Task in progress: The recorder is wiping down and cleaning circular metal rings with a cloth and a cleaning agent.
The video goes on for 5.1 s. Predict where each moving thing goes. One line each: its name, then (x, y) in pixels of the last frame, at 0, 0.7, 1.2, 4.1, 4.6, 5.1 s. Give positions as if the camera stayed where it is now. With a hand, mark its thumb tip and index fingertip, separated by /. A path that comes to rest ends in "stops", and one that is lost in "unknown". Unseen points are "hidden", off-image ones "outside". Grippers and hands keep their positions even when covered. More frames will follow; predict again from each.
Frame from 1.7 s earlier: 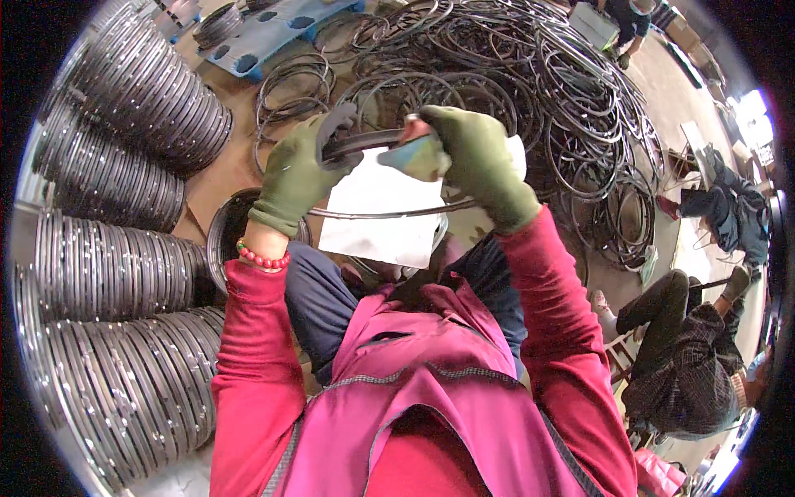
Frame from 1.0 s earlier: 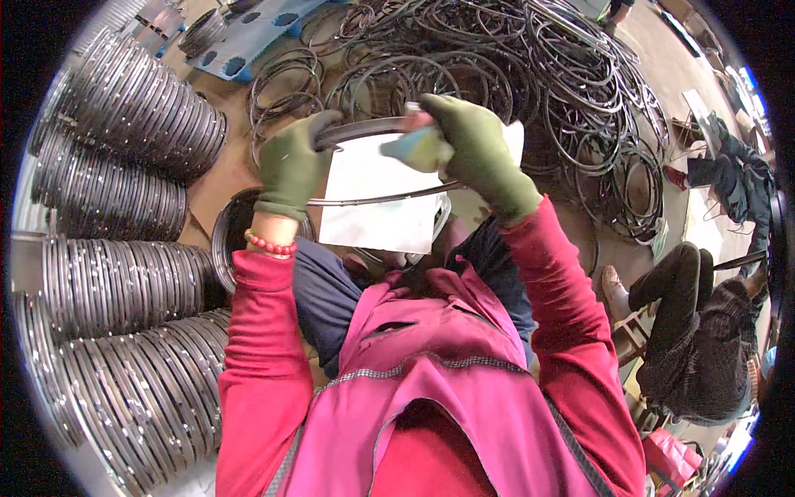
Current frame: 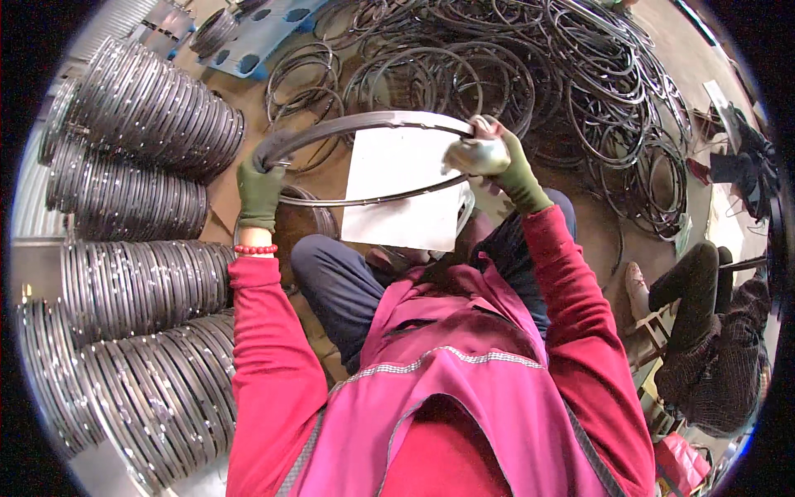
dark metal ring: (376, 160) (410, 164) (391, 166) (395, 174) (371, 71) (224, 140)
multicolored cleaning cloth: (477, 149) (466, 132) (450, 141) (510, 156) (551, 164) hidden
left hand: (281, 158)/(283, 135) (404, 135)/(395, 78) (351, 150)/(350, 114) (322, 154)/(270, 128) (352, 197)/(364, 186) (261, 236)/(271, 235)
right hand: (476, 124)/(464, 119) (463, 144)/(464, 95) (463, 150)/(451, 104) (503, 149)/(496, 125) (534, 161)/(530, 146) unknown

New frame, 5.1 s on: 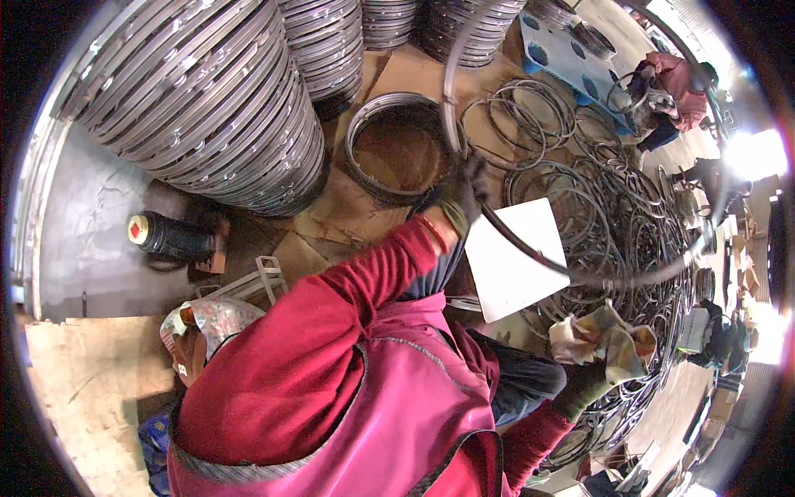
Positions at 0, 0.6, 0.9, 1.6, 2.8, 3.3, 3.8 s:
dark metal ring: (586, 130) (418, 120) (410, 129) (424, 150) stops
multicolored cleaning cloth: hidden hidden hidden hidden (544, 386) (530, 379) (529, 394)
left hand: (469, 153)/(475, 165) (367, 154)/(370, 156) (364, 167)/(370, 170) (382, 192)/(385, 198) (367, 183)/(373, 192) (370, 229)/(379, 223) (461, 138)/(459, 137)

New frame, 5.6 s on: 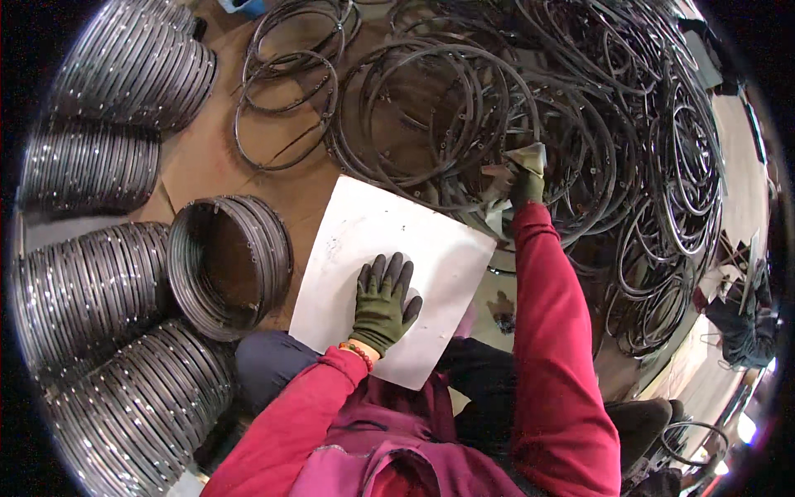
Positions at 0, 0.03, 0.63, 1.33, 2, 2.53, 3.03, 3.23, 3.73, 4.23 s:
dark metal ring: (440, 127) (417, 129) (624, 125) (436, 438) (392, 440) (353, 408) (348, 377) (378, 397) (396, 423) (401, 380)
multicolored cleaning cloth: (513, 174) (492, 170) (690, 273) (582, 476) (603, 407) (601, 389) (583, 388) (610, 393) (656, 481) (615, 424)
left hand: (415, 301)/(407, 263) (401, 300)/(391, 264) (429, 289)/(421, 253) (204, 439)/(63, 410) (226, 409)/(196, 397) (155, 394)/(132, 378) (146, 391)/(152, 378) (153, 400)/(158, 387) (231, 415)/(212, 401) (247, 376)/(227, 354)
right hand: (524, 157)/(519, 149) (500, 153)/(497, 146) (716, 270)/(715, 243) (576, 477)/(608, 459) (610, 413)/(619, 384) (618, 393)/(627, 375) (610, 387)/(620, 366) (630, 382)/(663, 360) unknown

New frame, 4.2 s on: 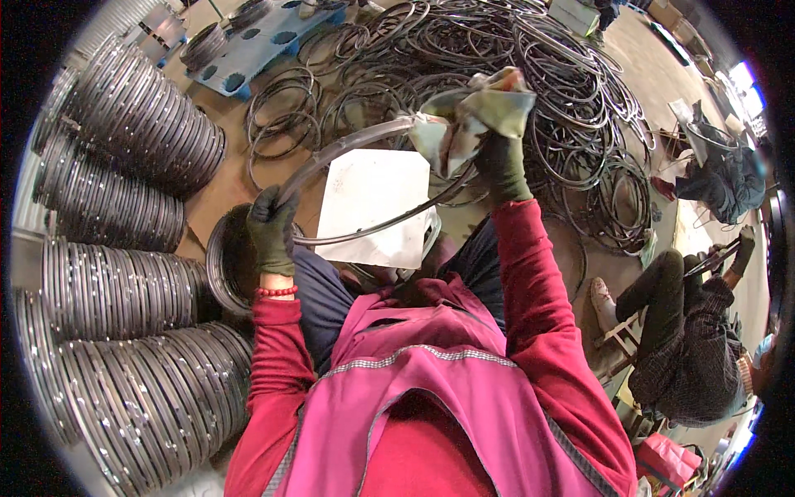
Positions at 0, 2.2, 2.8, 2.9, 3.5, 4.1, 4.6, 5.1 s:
dark metal ring: (378, 181) (391, 188) (381, 189) (376, 188) (373, 197) (366, 198) (362, 195) (365, 191)
multicolored cleaning cloth: (475, 118) (376, 153) (491, 128) (522, 124) (357, 175) (409, 174) (410, 167) (393, 162)
left hand: (292, 201)/(282, 189) (333, 172)/(329, 152) (312, 177)/(311, 158) (311, 180)/(309, 160) (336, 172)/(345, 142) (336, 166)/(337, 147) (332, 161)/(336, 145) (323, 156)/(327, 138)
right hand: (508, 98)/(493, 82) (398, 152)/(392, 130) (505, 107)/(485, 99) (531, 114)/(510, 101) (385, 181)/(377, 149) (408, 183)/(411, 151) (413, 178)/(414, 147) (399, 167)/(396, 143)

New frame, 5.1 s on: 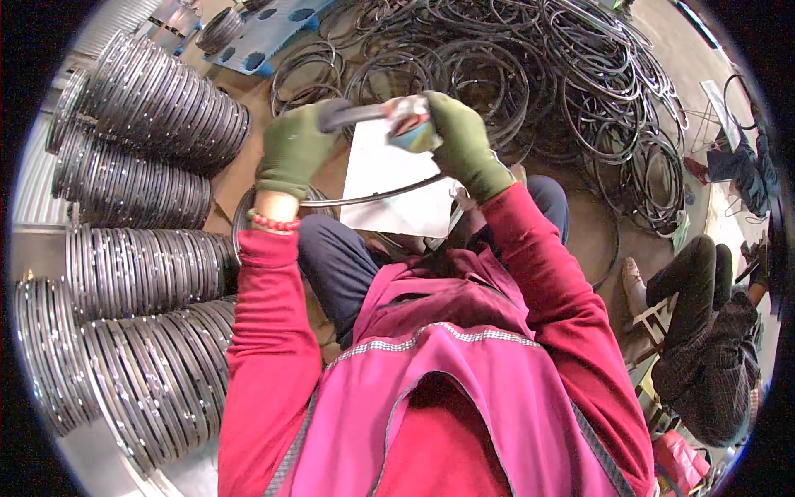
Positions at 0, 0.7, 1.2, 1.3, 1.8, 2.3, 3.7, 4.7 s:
dark metal ring: (383, 157) (366, 155) (368, 156) (358, 159) (365, 155) (364, 150) (391, 145) (377, 151)
multicolored cleaning cloth: (411, 125) (553, 201) (539, 208) (536, 207) (537, 206) (544, 197) (341, 115) (398, 97)
left hand: (336, 122)/(340, 104) (317, 113)/(315, 91) (314, 114)/(308, 93) (310, 118)/(302, 94) (306, 114)/(300, 92) (303, 118)/(302, 101) (335, 132)/(327, 98) (316, 135)/(313, 114)
right hand: (418, 131)/(414, 107) (591, 201)/(593, 173) (552, 253)/(559, 200) (551, 262)/(558, 208) (549, 229)/(566, 188) (559, 210)/(563, 197) (350, 113)/(356, 96) (416, 115)/(419, 84)

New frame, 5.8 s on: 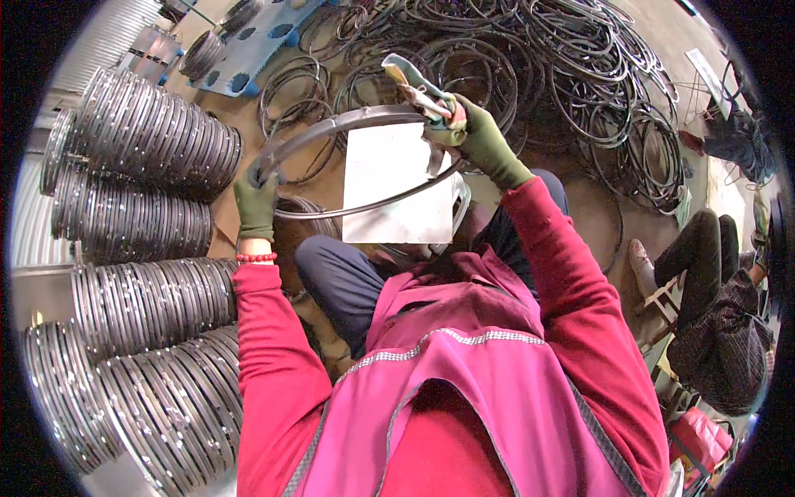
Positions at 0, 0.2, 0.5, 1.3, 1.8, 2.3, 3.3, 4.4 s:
dark metal ring: (366, 163) (372, 147) (392, 155) (361, 166) (363, 161) (360, 162) (381, 156) (374, 163)
multicolored cleaning cloth: (431, 106) (444, 84) (412, 76) (399, 113) (415, 104) (446, 115) (356, 104) (491, 74)
left hand: (275, 173)/(274, 156) (291, 157)/(278, 127) (361, 126)/(357, 95) (285, 161)/(279, 142) (294, 149)/(291, 129) (276, 165)/(271, 146) (326, 139)/(317, 130) (299, 164)/(297, 139)
right hand: (430, 133)/(433, 102) (444, 117)/(449, 84) (433, 107)/(432, 85) (413, 142)/(423, 111) (420, 135)/(431, 102) (445, 123)/(440, 119) (413, 117)/(413, 90) (493, 102)/(483, 84)

